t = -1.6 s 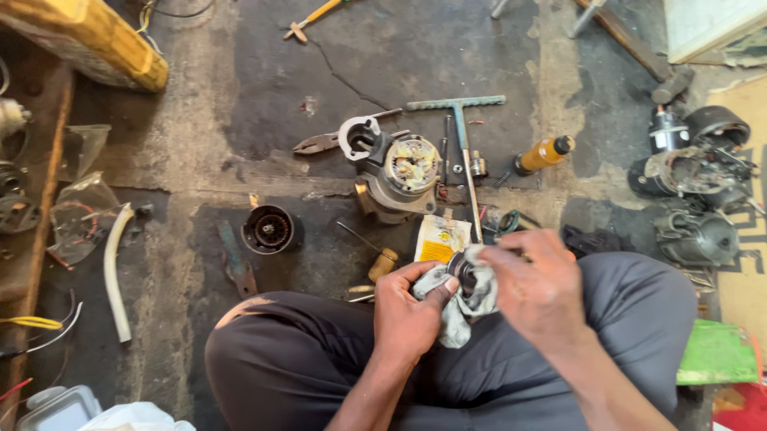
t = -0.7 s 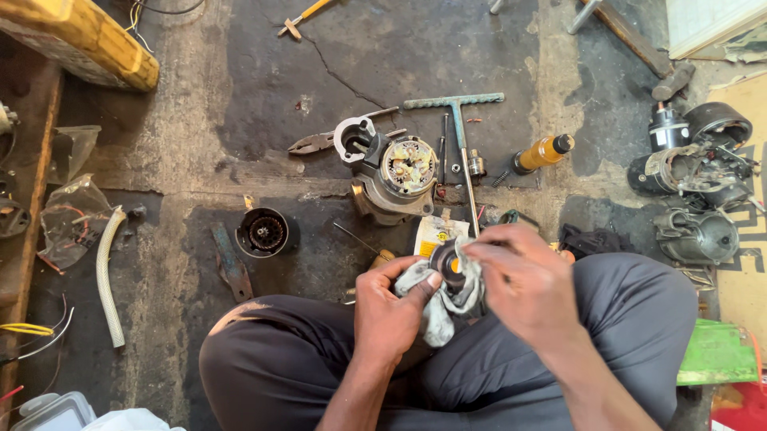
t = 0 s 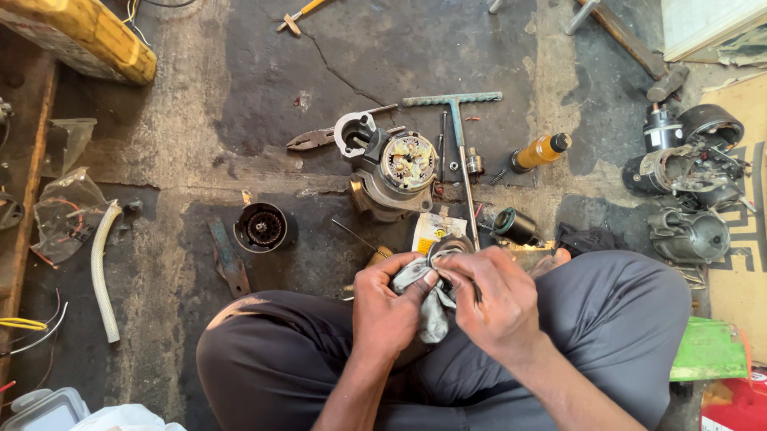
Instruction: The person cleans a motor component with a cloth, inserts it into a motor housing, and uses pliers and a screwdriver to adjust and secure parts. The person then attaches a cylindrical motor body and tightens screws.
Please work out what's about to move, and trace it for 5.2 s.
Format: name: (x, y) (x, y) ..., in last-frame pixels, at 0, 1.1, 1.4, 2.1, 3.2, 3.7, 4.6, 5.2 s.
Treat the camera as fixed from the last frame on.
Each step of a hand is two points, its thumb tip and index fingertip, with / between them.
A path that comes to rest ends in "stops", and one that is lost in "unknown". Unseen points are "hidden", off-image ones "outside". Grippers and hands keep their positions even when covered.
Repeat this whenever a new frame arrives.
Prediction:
dirty grey cloth: (429, 299) (424, 301) (440, 305) (440, 303) hidden hidden (419, 284) (419, 284)
round metal cover plate: (451, 254) (443, 251) (448, 251) (479, 253) (450, 280) (449, 279) (438, 253) (408, 163)
left hand: (436, 275)/(429, 262) (422, 269)/(419, 255) (424, 271)/(422, 256) (444, 265)/(451, 270) (414, 266)/(434, 271) (416, 268)/(434, 269) (412, 268)/(423, 259) (378, 216)/(361, 185)
right hand: (453, 265)/(452, 259) (478, 280)/(480, 275) (486, 289)/(515, 242) (476, 285)/(471, 220) (449, 322)/(461, 245) (447, 324)/(460, 245) (443, 287)/(456, 219) (425, 201)/(416, 131)

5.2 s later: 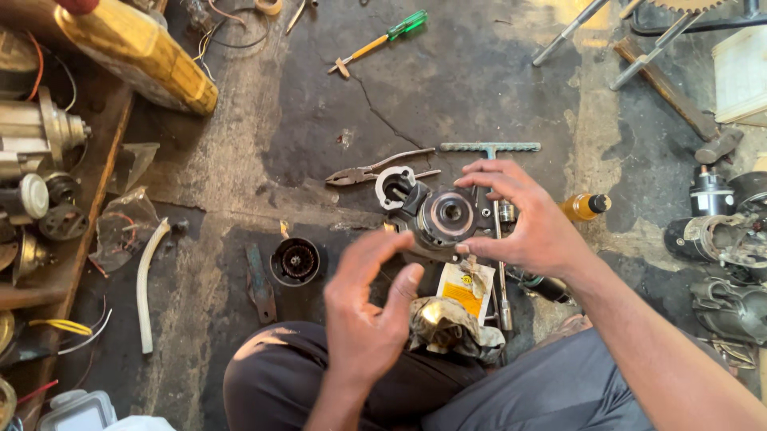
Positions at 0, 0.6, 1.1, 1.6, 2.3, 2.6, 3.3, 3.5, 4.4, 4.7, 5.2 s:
left hand: (417, 269)/(403, 239) (441, 267)/(432, 177) (441, 257)/(434, 183) (438, 254)/(434, 184) (434, 260)/(427, 188) (435, 259)/(428, 188) (454, 257)/(438, 179) (459, 257)/(433, 178) (455, 262)/(446, 186) (449, 250)/(444, 183) (441, 248)/(445, 182)
right hand: (463, 254)/(460, 185) (456, 251)/(458, 185) (453, 247)/(454, 182) (452, 249)/(455, 183) (466, 226)/(449, 177) (458, 216)/(437, 188) (457, 209)/(439, 190) (465, 255)/(435, 186) (446, 253)/(442, 185) (449, 250)/(443, 186) (444, 255)/(443, 185)

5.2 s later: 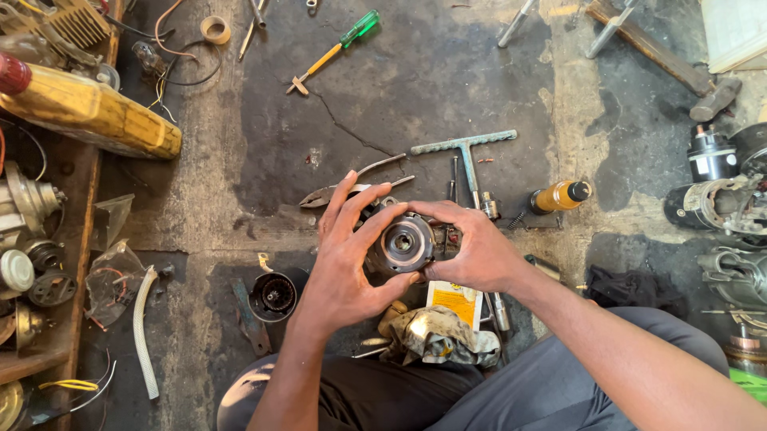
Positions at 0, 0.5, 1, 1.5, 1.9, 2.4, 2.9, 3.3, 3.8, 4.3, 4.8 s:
left hand: (410, 277)/(402, 209) (411, 285)/(395, 197) (413, 276)/(402, 215) (411, 275)/(404, 214) (431, 282)/(423, 226) (429, 301)/(409, 216) (393, 242)/(360, 183) (399, 247)/(365, 184) (395, 242)/(365, 186) (396, 245)/(366, 187) (394, 237)/(364, 191)
right hand: (419, 279)/(412, 203) (421, 280)/(408, 208) (424, 273)/(408, 204) (432, 271)/(411, 207) (426, 275)/(410, 207) (425, 281)/(409, 207) (429, 250)/(408, 212) (426, 251)/(409, 209) (426, 239)/(411, 210) stops

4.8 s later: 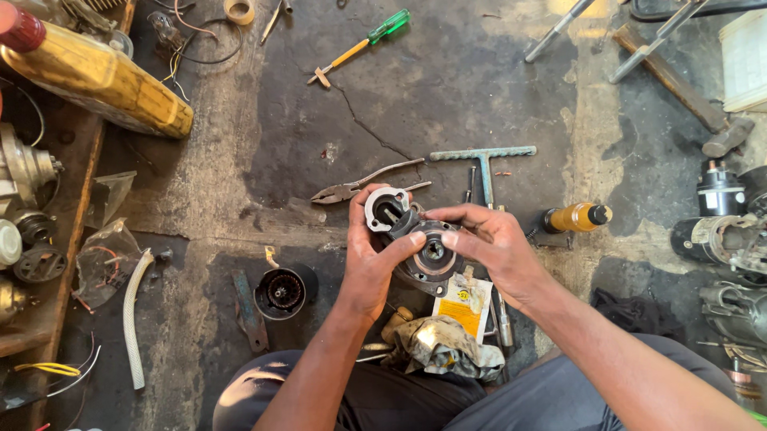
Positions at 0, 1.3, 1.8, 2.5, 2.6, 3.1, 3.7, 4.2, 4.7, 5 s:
round metal cover plate: (433, 249) (429, 244) (423, 247) (419, 254) (420, 260) (422, 247) (426, 244) stops
grey metal motor housing: (413, 236) (408, 235) (396, 250) (395, 254) (393, 253) (394, 253) (399, 249) stops
left hand: (416, 239)/(386, 189) (416, 255)/(379, 190) (438, 269)/(351, 236) (434, 267)/(347, 234) (436, 272)/(351, 235) (433, 270)/(350, 235) (399, 252)/(358, 226) (404, 245)/(370, 221) stops
right hand: (445, 239)/(429, 216) (439, 226)/(424, 215) (420, 216)/(409, 210) (338, 192)/(339, 134) (312, 222)/(303, 148) (292, 238)/(277, 112) (398, 197)/(397, 149) (438, 264)/(427, 211) (449, 253)/(428, 208) (450, 253)/(428, 209)

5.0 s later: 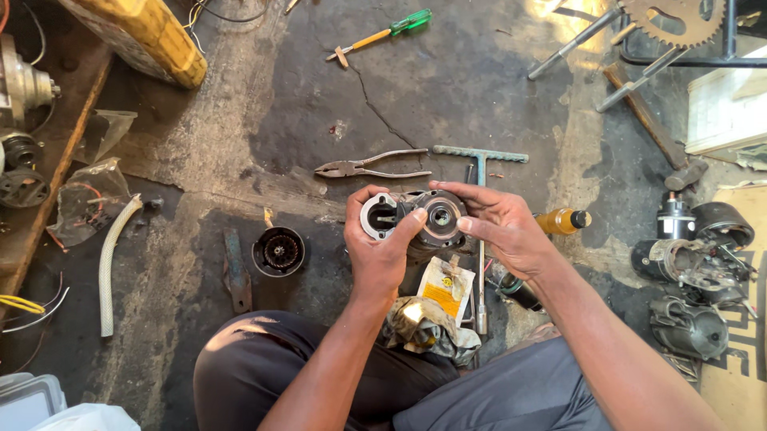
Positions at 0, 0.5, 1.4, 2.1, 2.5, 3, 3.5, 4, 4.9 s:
grey metal motor housing: (412, 219) (415, 217) (412, 218) (424, 215) (424, 215) (428, 207) (436, 198) (451, 209) (448, 207)
left hand: (419, 215)/(387, 192) (425, 223)/(384, 187) (422, 224)/(382, 191) (428, 205)/(390, 156) (430, 199)/(424, 159) (432, 196)/(439, 164) (464, 246)/(452, 144) (450, 256)/(470, 177) (427, 240)/(415, 184)
right hand: (459, 225)/(440, 186) (465, 227)/(444, 184) (460, 233)/(441, 185) (473, 201)/(456, 171) (467, 222)/(440, 198) (424, 263)/(441, 195) (414, 254)/(446, 198) (464, 220)/(464, 143) (459, 229)/(469, 148)

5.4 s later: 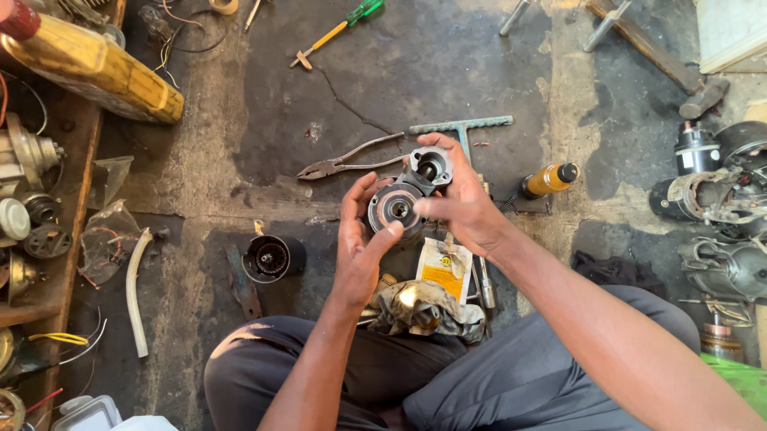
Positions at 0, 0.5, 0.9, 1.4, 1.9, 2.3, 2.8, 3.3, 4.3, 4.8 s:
grey metal motor housing: (410, 195) (410, 196) (411, 200) (411, 200) (411, 201) (411, 201) (409, 203) (401, 209) (376, 203) (372, 194)
left hand: (395, 228)/(373, 177) (391, 229)/(370, 176) (381, 232)/(371, 178) (380, 228)/(370, 185) (380, 224)/(370, 187) (382, 224)/(369, 187) (399, 236)/(369, 190) (391, 230)/(366, 198) (425, 238)/(367, 224) (383, 231)/(337, 149)
right hand: (421, 210)/(424, 138) (416, 208)/(424, 145) (420, 195)/(426, 145) (408, 198)/(424, 148) (410, 198)/(426, 152) (411, 198)/(428, 150) (411, 199)/(428, 150) (416, 199)/(431, 153) (375, 206)/(332, 159) (412, 173)/(405, 129)

